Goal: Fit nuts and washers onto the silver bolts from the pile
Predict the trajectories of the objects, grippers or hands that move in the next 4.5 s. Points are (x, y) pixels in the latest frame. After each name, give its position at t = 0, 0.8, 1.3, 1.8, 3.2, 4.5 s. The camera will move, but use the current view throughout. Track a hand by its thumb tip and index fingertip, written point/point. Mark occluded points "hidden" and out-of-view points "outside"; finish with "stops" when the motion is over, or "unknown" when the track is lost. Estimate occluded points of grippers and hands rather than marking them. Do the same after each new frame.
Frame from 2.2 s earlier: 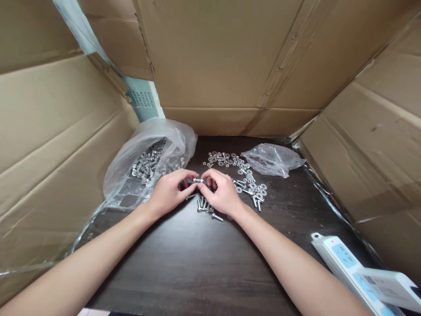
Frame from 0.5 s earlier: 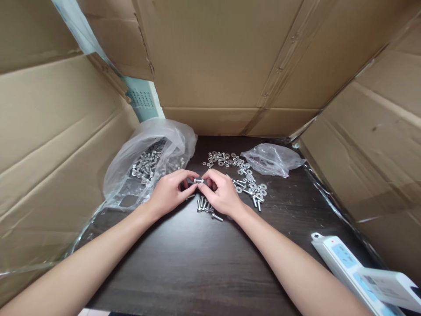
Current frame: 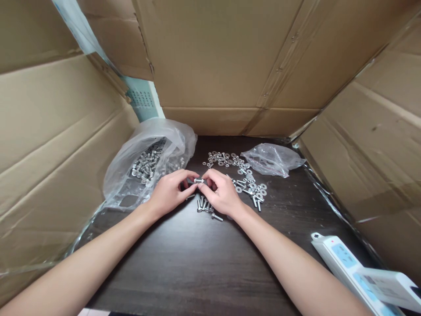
right hand: (201, 184)/(205, 186) (201, 184)/(205, 187) (200, 184)/(204, 186) (203, 185)/(203, 183) (205, 185)/(202, 184) (204, 189)/(209, 194)

